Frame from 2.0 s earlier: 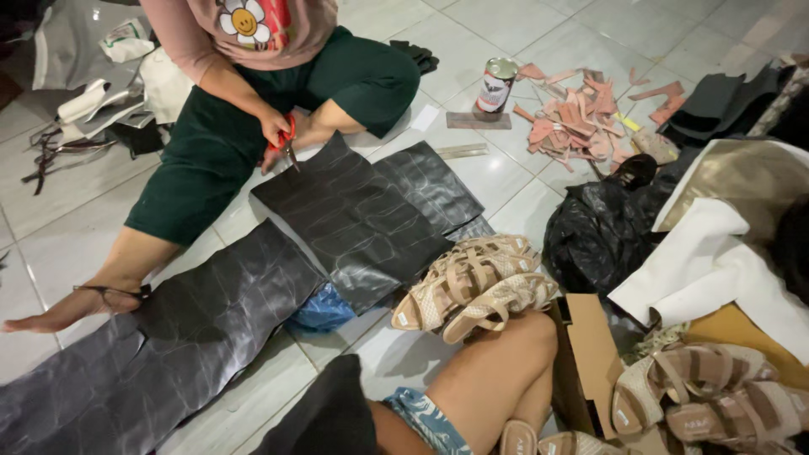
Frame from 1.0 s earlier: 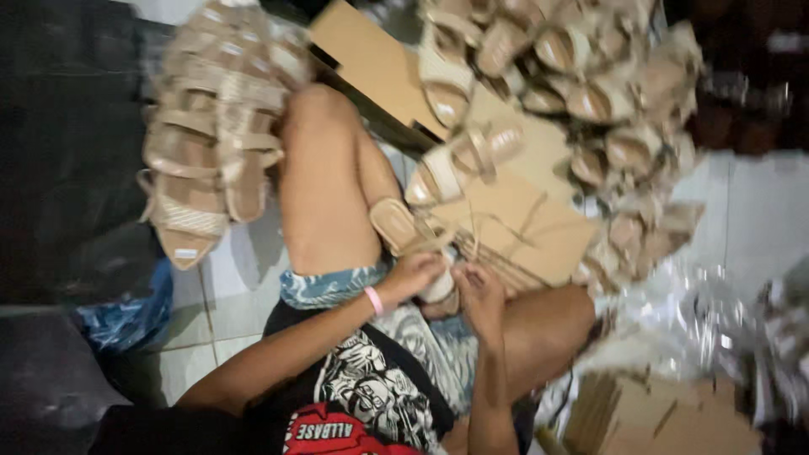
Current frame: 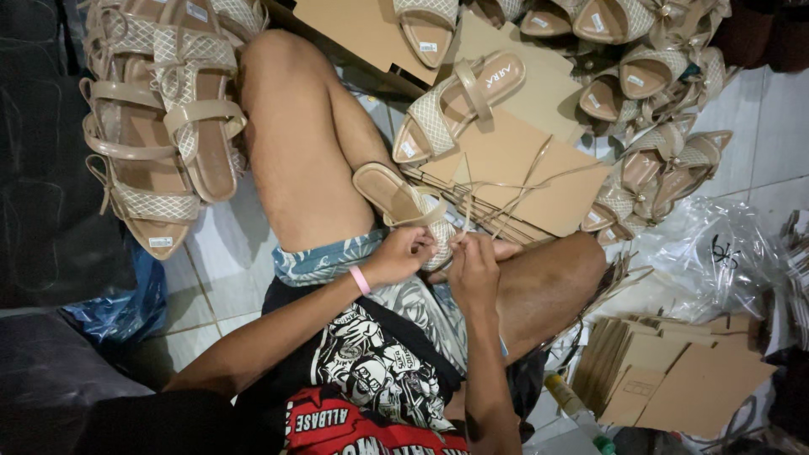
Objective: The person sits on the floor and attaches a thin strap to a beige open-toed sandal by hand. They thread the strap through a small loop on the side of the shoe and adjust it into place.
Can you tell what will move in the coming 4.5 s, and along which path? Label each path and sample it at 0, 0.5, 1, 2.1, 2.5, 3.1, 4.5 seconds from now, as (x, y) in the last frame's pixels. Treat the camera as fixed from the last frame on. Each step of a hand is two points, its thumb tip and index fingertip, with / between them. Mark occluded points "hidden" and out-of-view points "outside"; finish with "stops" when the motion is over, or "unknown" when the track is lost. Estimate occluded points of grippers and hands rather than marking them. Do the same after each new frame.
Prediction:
beige open-toed sandal: (410, 211) (410, 212) (408, 215) (401, 221) (399, 224) (400, 226) (407, 228)
thin beige strap: (466, 215) (469, 217) (461, 226) (462, 242) (459, 250) (456, 253) (457, 258)
left hand: (436, 251)/(439, 247) (432, 246)/(441, 237) (429, 244)/(432, 241) (427, 261)/(426, 257) (422, 264)/(424, 263) (418, 271)/(415, 276) (425, 273)/(435, 269)
right hand: (456, 243)/(457, 240) (455, 242)/(457, 238) (441, 250)/(443, 246) (441, 258)/(440, 255) (437, 263)/(438, 259) (431, 268)/(433, 267) (441, 271)/(466, 261)

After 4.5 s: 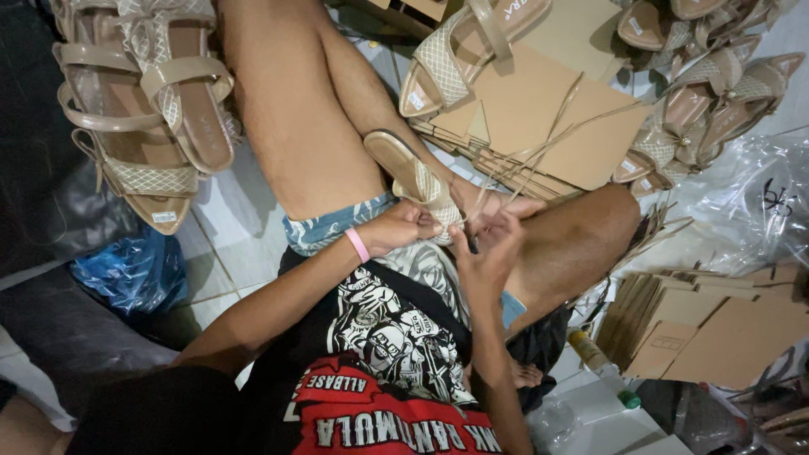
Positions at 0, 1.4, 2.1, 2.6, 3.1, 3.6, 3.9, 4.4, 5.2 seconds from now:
beige open-toed sandal: (420, 185) (428, 179) (426, 179) (426, 180) (428, 180) (428, 176) (425, 176) (424, 168) (467, 169)
thin beige strap: (474, 215) (487, 202) (466, 219) (461, 219) (456, 217) (455, 214) (457, 211) (460, 204) (502, 123)
left hand: (441, 232)/(451, 227) (452, 224)/(451, 223) (452, 224)/(452, 217) (450, 228)/(451, 223) (451, 225)/(454, 221) (447, 226)/(455, 222) (450, 227)/(448, 228) (455, 204)/(456, 204) (466, 159)/(471, 139)
right hand: (457, 229)/(484, 218) (467, 224)/(468, 215) (467, 218)/(476, 214) (463, 219)/(470, 212) (465, 226)/(464, 216) (471, 226)/(470, 215) (472, 230)/(473, 217) (484, 217)/(487, 207) (511, 125)/(516, 119)

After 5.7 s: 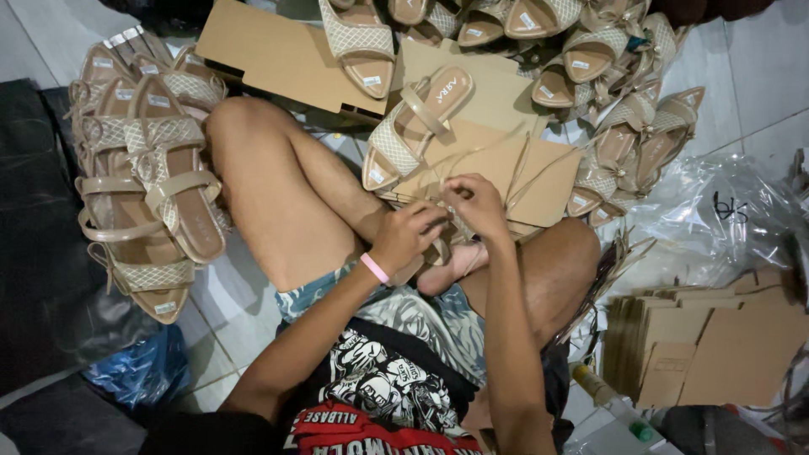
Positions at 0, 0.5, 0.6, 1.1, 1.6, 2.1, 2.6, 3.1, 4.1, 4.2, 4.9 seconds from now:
beige open-toed sandal: (435, 233) (440, 237) (440, 239) (433, 246) (429, 249) (431, 240) (432, 241) (432, 242) (427, 241) (429, 243) (435, 244)
thin beige strap: (442, 192) (478, 194) (473, 187) (449, 193) (441, 200) (438, 214) (458, 271) (447, 234) (419, 208) (421, 210) (468, 220)
left hand: (439, 229)/(441, 217) (438, 218)/(445, 209) (440, 218)/(447, 210) (438, 222)/(442, 217) (429, 234)/(435, 229) (429, 210)/(428, 205) (441, 210)/(439, 207) (439, 213)/(440, 208) (442, 215)/(443, 210) (444, 215)/(444, 213) (444, 209)/(447, 206)
right hand: (439, 185)/(444, 181) (520, 164)/(507, 166) (521, 178)/(507, 180) (487, 180)/(474, 182) (471, 179)/(459, 183) (524, 210)/(488, 212) (480, 334)/(474, 322) (470, 266)/(477, 259) (441, 235)/(442, 223) (450, 232)/(455, 220) (503, 220)/(506, 218)

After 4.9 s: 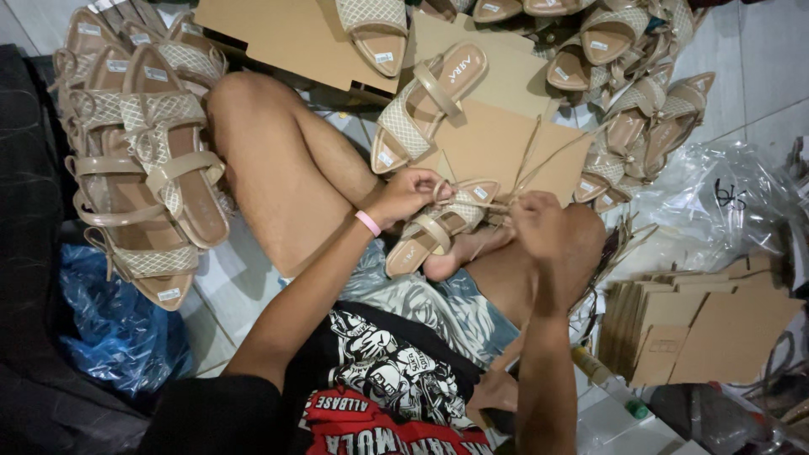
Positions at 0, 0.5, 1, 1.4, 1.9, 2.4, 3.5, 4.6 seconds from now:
thin beige strap: (475, 202) (498, 205) (456, 196) (460, 208) (465, 214) (458, 209) (460, 200) (452, 195)
left hand: (451, 190)/(454, 188) (447, 192)/(445, 190) (449, 193)/(449, 190) (448, 194)/(450, 191) (460, 193)/(457, 191) (457, 191)/(456, 192) (445, 201)/(450, 192) (452, 213)/(449, 185)
right hand: (510, 203)/(513, 201) (527, 230)/(543, 217) (466, 203)/(468, 189) (469, 228)/(468, 228) (470, 234)/(480, 222) (470, 226)/(471, 225) (477, 225)/(475, 208) (467, 221)/(467, 231)

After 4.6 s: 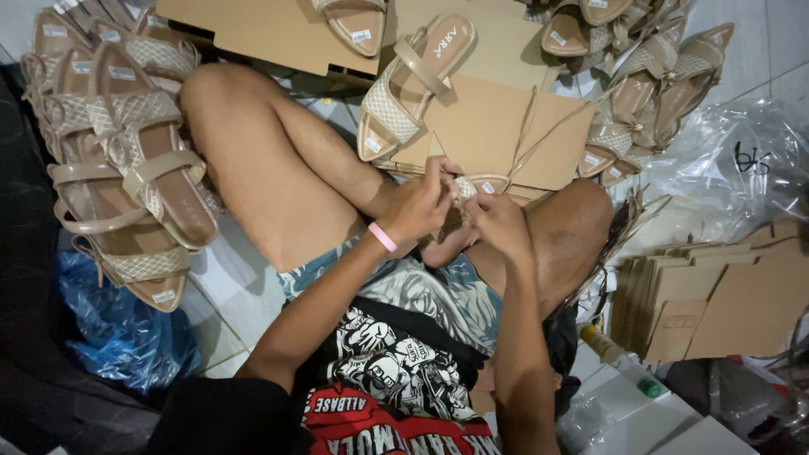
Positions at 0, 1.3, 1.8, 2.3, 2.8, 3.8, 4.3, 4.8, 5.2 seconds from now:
beige open-toed sandal: (449, 212) (436, 214) (445, 214) (446, 206) (434, 182) (448, 193) stops
thin beige strap: (450, 176) (453, 183) (456, 187) (453, 212) (455, 215) (466, 209) (465, 192) (471, 196) (469, 205)
left hand: (450, 194)/(446, 165) (458, 172)/(455, 156) (459, 167)/(445, 156) (441, 206)/(444, 173) (438, 193)/(425, 163) (448, 181)/(440, 176) (453, 182)/(447, 171) (449, 185)/(442, 179) (438, 186)/(433, 178)
right hand: (467, 202)/(468, 213) (453, 194)/(461, 199) (460, 202)/(454, 209) (455, 233)/(453, 234) (463, 214)/(446, 214) (493, 208)/(491, 206) (460, 198)/(466, 183) (459, 186)/(456, 186) (451, 191)/(446, 188)

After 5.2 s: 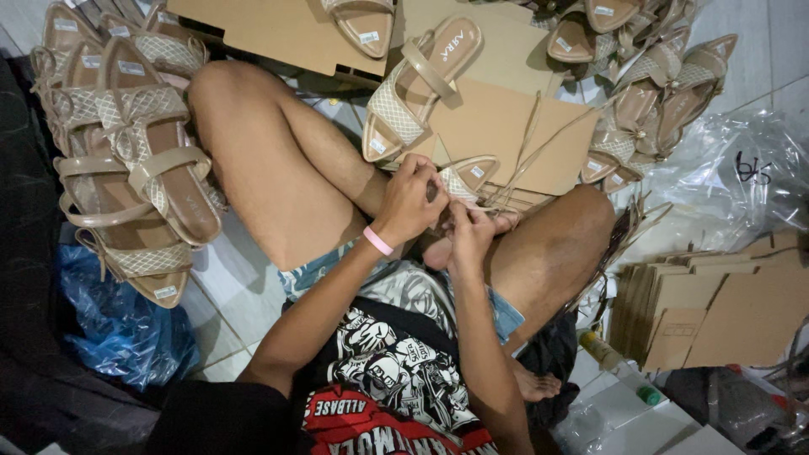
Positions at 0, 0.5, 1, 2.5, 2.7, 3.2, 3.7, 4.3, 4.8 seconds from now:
thin beige strap: (473, 207) (464, 198) (465, 203) (515, 212) (513, 210) (500, 201) (477, 185) (471, 185) (470, 185)
left hand: (442, 188)/(438, 180) (450, 174)/(446, 173) (446, 168)/(441, 170) (452, 188)/(459, 175) (450, 188)/(457, 173) (455, 188)/(458, 176) (457, 192)/(460, 174) (456, 191)/(461, 174) (456, 193)/(461, 166)
right hand: (454, 194)/(450, 191) (456, 192)/(456, 195) (454, 197)/(456, 199) (552, 219)/(555, 199) (558, 216)/(563, 199) (550, 202)/(544, 187) (500, 196)/(496, 186) (483, 198)/(484, 187) (484, 199)/(486, 191)

